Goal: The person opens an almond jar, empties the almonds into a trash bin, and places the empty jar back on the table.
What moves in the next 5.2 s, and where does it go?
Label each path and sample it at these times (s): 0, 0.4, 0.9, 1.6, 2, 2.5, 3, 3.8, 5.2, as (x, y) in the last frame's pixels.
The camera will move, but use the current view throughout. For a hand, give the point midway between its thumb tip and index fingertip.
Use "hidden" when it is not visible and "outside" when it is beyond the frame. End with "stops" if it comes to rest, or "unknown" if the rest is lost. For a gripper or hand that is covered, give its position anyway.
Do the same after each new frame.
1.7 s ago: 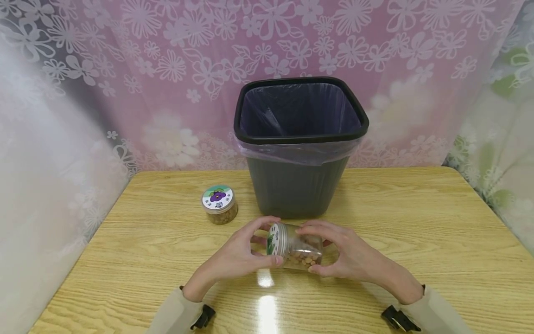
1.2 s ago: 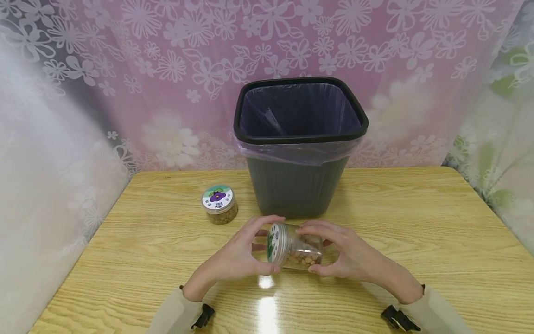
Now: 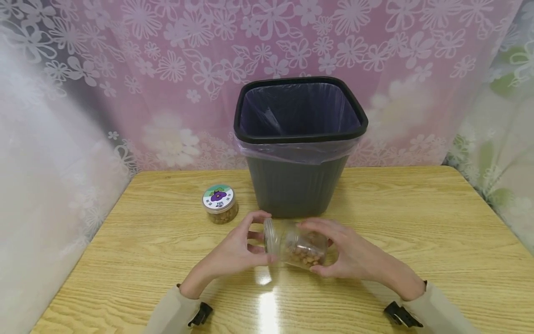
clear plastic almond jar: (305, 247) (309, 247) (319, 248) (377, 221) (392, 200) (417, 167) (428, 130) (401, 75) (372, 68)
round jar lid with printed label and white lining: (270, 243) (263, 249) (260, 253) (254, 255) stops
left hand: (279, 235) (273, 244) (267, 251) (251, 201) (251, 172) (270, 153) (283, 148) (292, 147) (294, 151)
right hand: (310, 247) (313, 244) (325, 245) (384, 217) (403, 199) (429, 168) (436, 131) (404, 80) (375, 82)

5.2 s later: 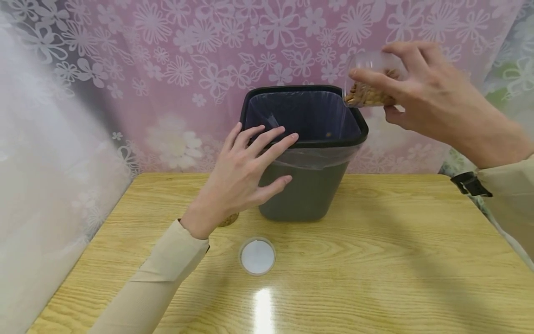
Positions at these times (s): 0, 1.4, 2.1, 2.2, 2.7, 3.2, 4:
clear plastic almond jar: (374, 81) (367, 82) (362, 84) (362, 84) (358, 88) (352, 89) (346, 93)
right hand: (377, 94) (367, 97) (361, 100) (361, 100) (360, 103) (358, 105) (356, 109)

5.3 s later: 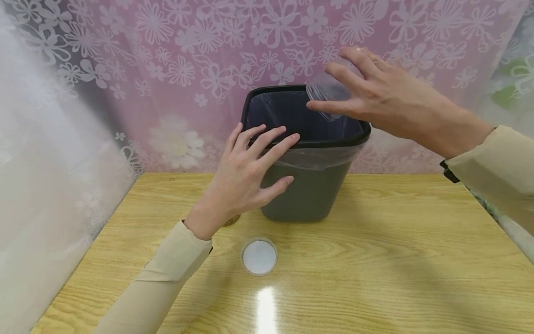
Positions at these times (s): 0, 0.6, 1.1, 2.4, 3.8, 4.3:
clear plastic almond jar: (335, 90) (335, 86) (350, 77) (401, 83) (411, 149) (407, 167)
left hand: (301, 158) (300, 158) (290, 154) (260, 186) (268, 213) (270, 223)
right hand: (346, 97) (346, 98) (355, 89) (407, 95) (422, 161) (416, 178)

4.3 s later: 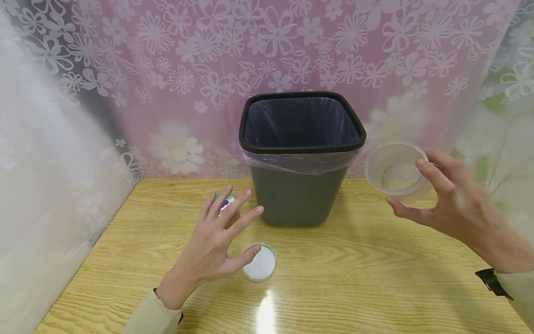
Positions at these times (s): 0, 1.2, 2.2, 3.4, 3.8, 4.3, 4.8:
clear plastic almond jar: (400, 173) (375, 206) (350, 231) (320, 245) (307, 249) (299, 248) (299, 251)
left hand: (268, 228) (267, 245) (260, 248) (229, 235) (221, 233) stops
right hand: (410, 183) (386, 214) (361, 236) (328, 247) (316, 251) (311, 250) (306, 249)

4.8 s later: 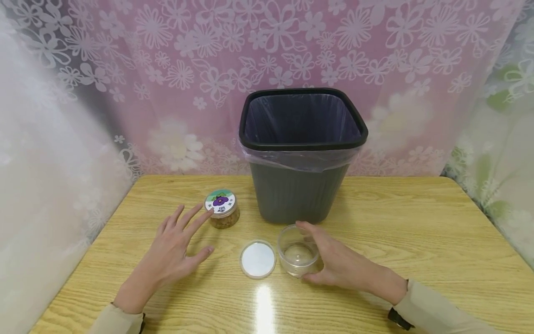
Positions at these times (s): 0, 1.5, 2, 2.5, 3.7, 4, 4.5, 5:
almond jar with purple-and-green labeled lid: (222, 209) (224, 208) (224, 210) (226, 215) (285, 239) (290, 237) (300, 241) (314, 241)
left hand: (219, 228) (238, 203) (239, 205) (233, 211) (286, 232) (291, 231) (299, 233) (307, 236)
right hand: (306, 248) (310, 247) (312, 246) (312, 243) (315, 234) (311, 241) (310, 244) (327, 242)

